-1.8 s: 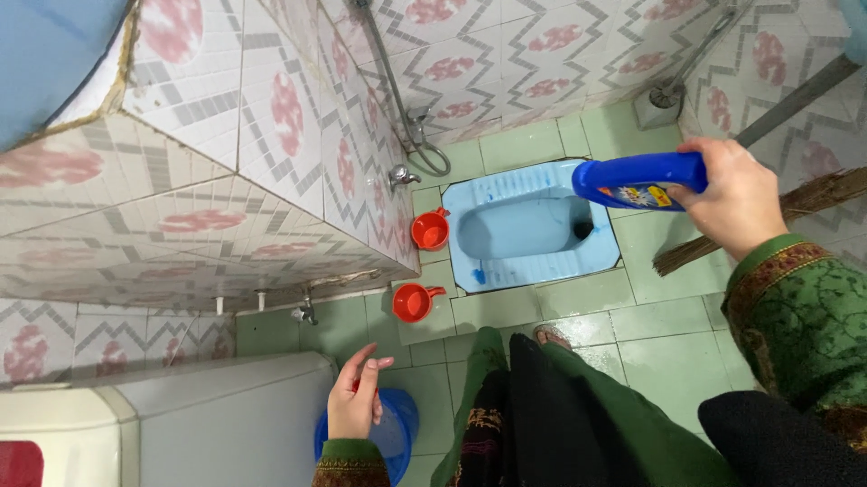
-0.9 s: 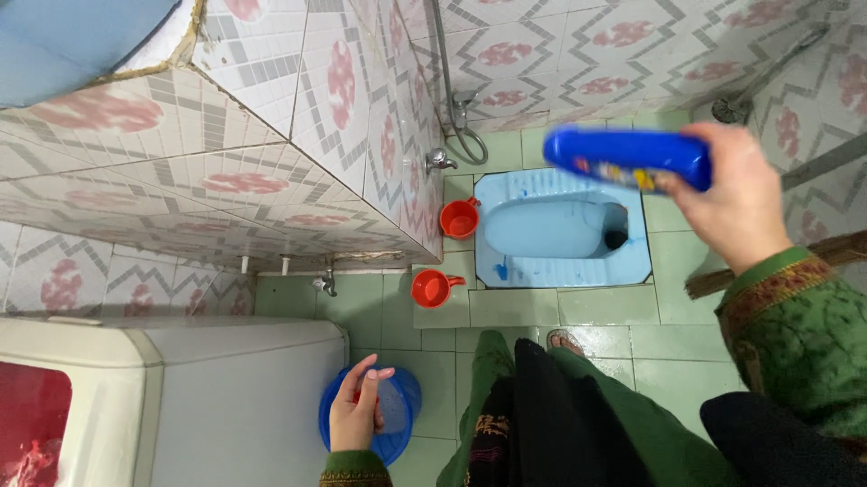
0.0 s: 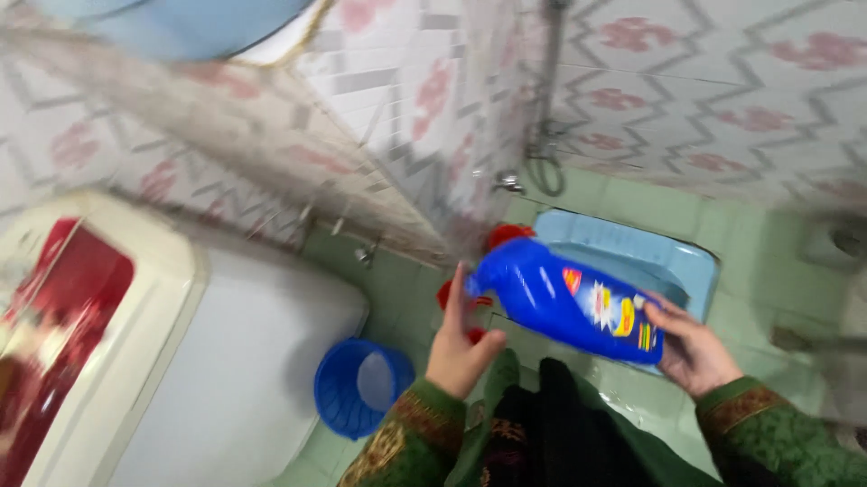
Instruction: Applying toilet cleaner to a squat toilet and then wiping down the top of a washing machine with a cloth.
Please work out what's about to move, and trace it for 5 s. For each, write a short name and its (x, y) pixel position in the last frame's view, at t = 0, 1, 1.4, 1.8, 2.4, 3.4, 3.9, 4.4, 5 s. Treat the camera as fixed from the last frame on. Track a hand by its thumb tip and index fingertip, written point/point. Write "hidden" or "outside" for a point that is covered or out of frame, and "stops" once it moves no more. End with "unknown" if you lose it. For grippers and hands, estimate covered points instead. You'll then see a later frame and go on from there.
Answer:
blue toilet cleaner bottle: (572, 302) (269, 447) outside outside outside (165, 470) (172, 466) (187, 431) outside
left hand: (505, 331)/(459, 264) (292, 429)/(256, 418) outside/(176, 476) outside/(146, 486) (162, 465)/(163, 431) (207, 416)/(185, 403) (204, 417)/(190, 405) (218, 406)/(186, 408) outside
right hand: (650, 311)/(631, 295) (287, 450)/(283, 434) outside/(201, 481) outside/(168, 483) (179, 467)/(175, 456) (204, 433)/(209, 413) (220, 423)/(225, 406) (215, 425)/(197, 406) outside

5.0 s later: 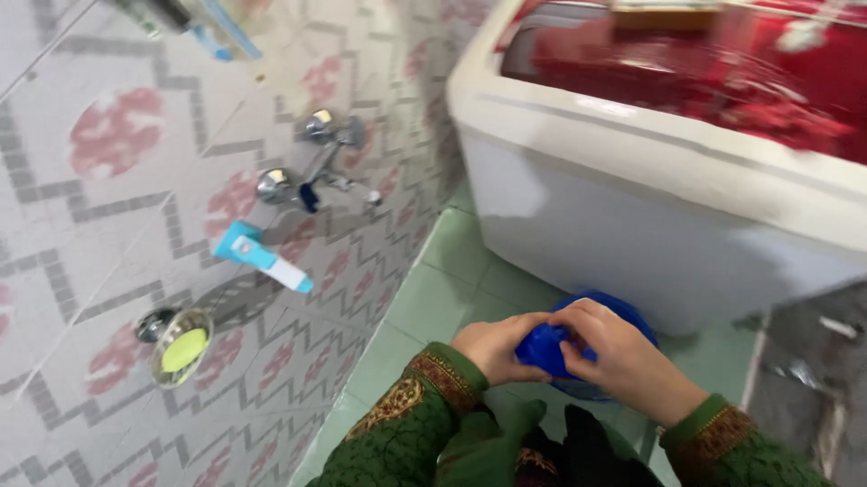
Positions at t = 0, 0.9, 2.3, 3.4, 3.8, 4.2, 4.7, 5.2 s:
blue toilet cleaner bottle: (546, 348) (421, 234) (426, 239) (413, 242) stops
left hand: (551, 381)/(556, 317) (413, 241)/(399, 237) (419, 251)/(404, 247) (413, 253)/(397, 243) stops
right hand: (565, 347)/(549, 329) (371, 147)/(388, 156) (364, 138)/(376, 154) (356, 139)/(362, 152) stops

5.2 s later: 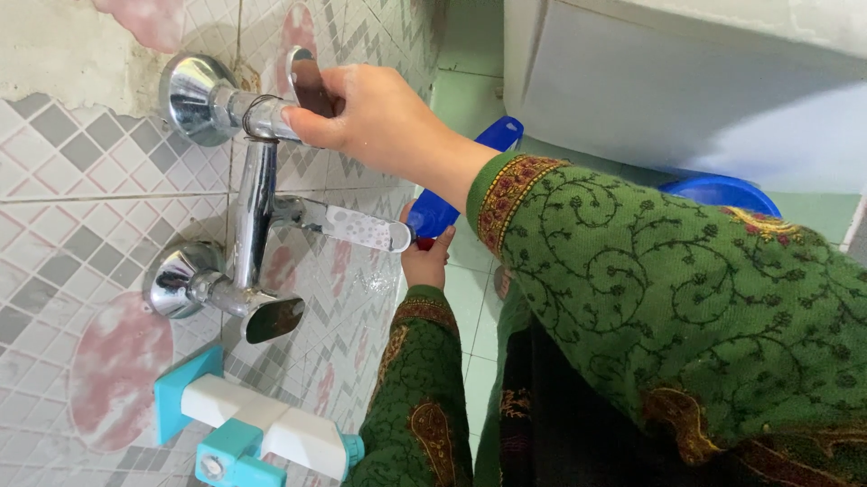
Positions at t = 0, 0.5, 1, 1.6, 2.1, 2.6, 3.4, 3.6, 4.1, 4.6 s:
blue toilet cleaner bottle: (440, 207) (440, 207) (440, 208) (440, 207) (440, 207) (440, 208) (440, 209) (441, 208) (481, 159) (504, 236)
red bottle cap: (424, 243) (425, 244) (425, 243) (425, 243) (423, 243) (423, 244) (425, 244) (425, 244) (426, 243) (454, 275)
chrome tap lever handle: (305, 81) (306, 82) (306, 80) (306, 79) (306, 79) (306, 78) (305, 79) (305, 79) (310, 109) (300, 102)
left hand: (451, 228)/(413, 205) (451, 229)/(415, 204) (451, 228)/(413, 203) (452, 227)/(413, 201) (452, 227)/(414, 203) (450, 228)/(412, 203) (452, 228)/(413, 203) (453, 228)/(412, 204) (454, 231)/(410, 206) (493, 270)/(456, 226)
right hand: (288, 113)/(327, 130) (289, 115)/(328, 129) (289, 113)/(328, 128) (289, 113)/(320, 129) (291, 112)/(326, 128) (290, 112)/(317, 126) (290, 114)/(322, 127) (290, 114)/(322, 126) (293, 131)/(304, 106) (527, 189)/(528, 155)

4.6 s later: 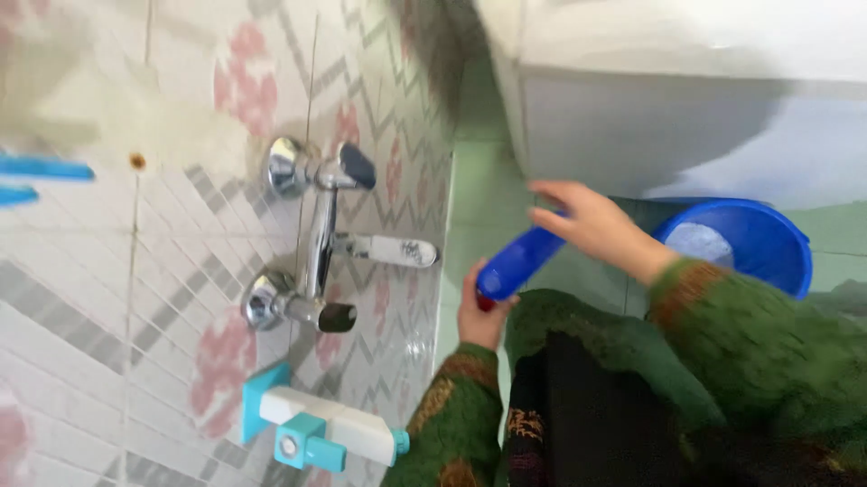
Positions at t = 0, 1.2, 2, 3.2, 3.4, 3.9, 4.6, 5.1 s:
blue toilet cleaner bottle: (523, 258) outside outside outside outside outside outside outside
red bottle cap: (484, 300) outside hidden outside outside outside outside outside
left hand: (518, 293)/(482, 257) outside outside outside outside outside outside outside
right hand: (534, 213)/(533, 189) outside outside outside outside outside outside outside

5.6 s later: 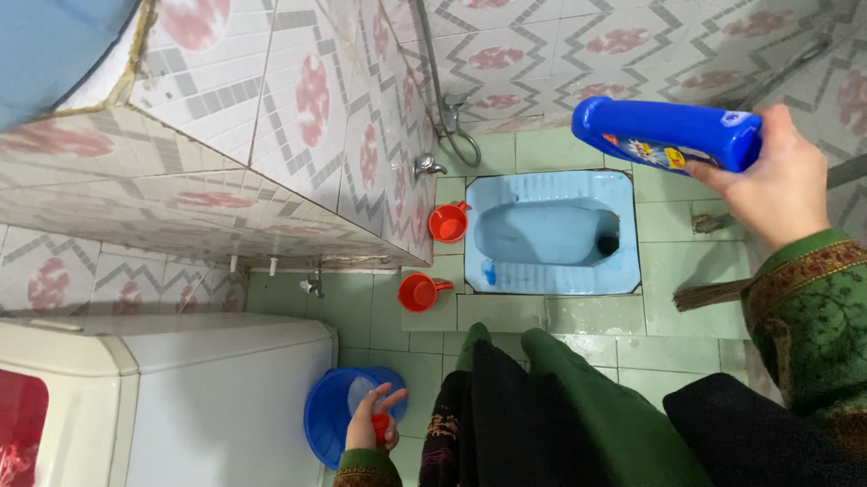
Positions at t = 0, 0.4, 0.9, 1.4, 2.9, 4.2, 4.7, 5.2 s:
blue toilet cleaner bottle: (668, 137) (603, 145) (530, 118) (576, 168) (718, 267) (508, 266) (495, 278) (546, 312)
red bottle cap: (382, 427) (371, 452) (359, 468) (347, 450) (345, 388) (377, 318) (362, 329) (403, 299)
left hand: (375, 388)/(391, 386) (359, 415)/(378, 410) (347, 430)/(364, 425) (340, 412)/(358, 408) (338, 367)/(339, 377) (375, 313)/(363, 302) (326, 332)/(366, 344) (394, 287)/(422, 314)
right hand: (692, 164)/(751, 133) (627, 169)/(665, 141) (550, 135)/(590, 99) (593, 190)/(639, 169) (710, 310)/(750, 286) (560, 264)/(550, 231) (551, 266)/(537, 245) (626, 347)/(619, 304)

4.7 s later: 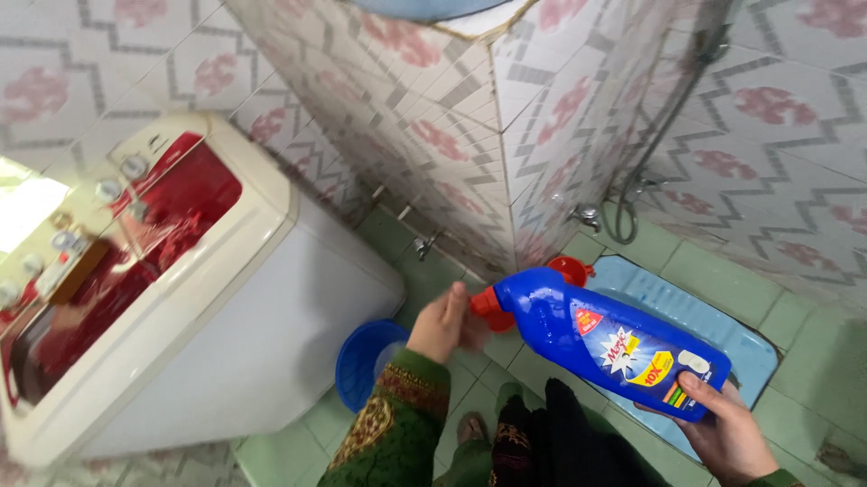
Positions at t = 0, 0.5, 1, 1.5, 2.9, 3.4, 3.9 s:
blue toilet cleaner bottle: (612, 345) (638, 406) outside outside hidden hidden hidden
red bottle cap: (481, 303) (531, 305) (752, 383) outside hidden hidden hidden
left hand: (460, 285)/(472, 317) (533, 290)/(534, 327) (734, 384)/(782, 378) outside (681, 399)/(673, 378) (489, 372)/(503, 374) (388, 418)/(404, 411)
right hand: (681, 371)/(671, 345) outside/(717, 453) outside outside unknown

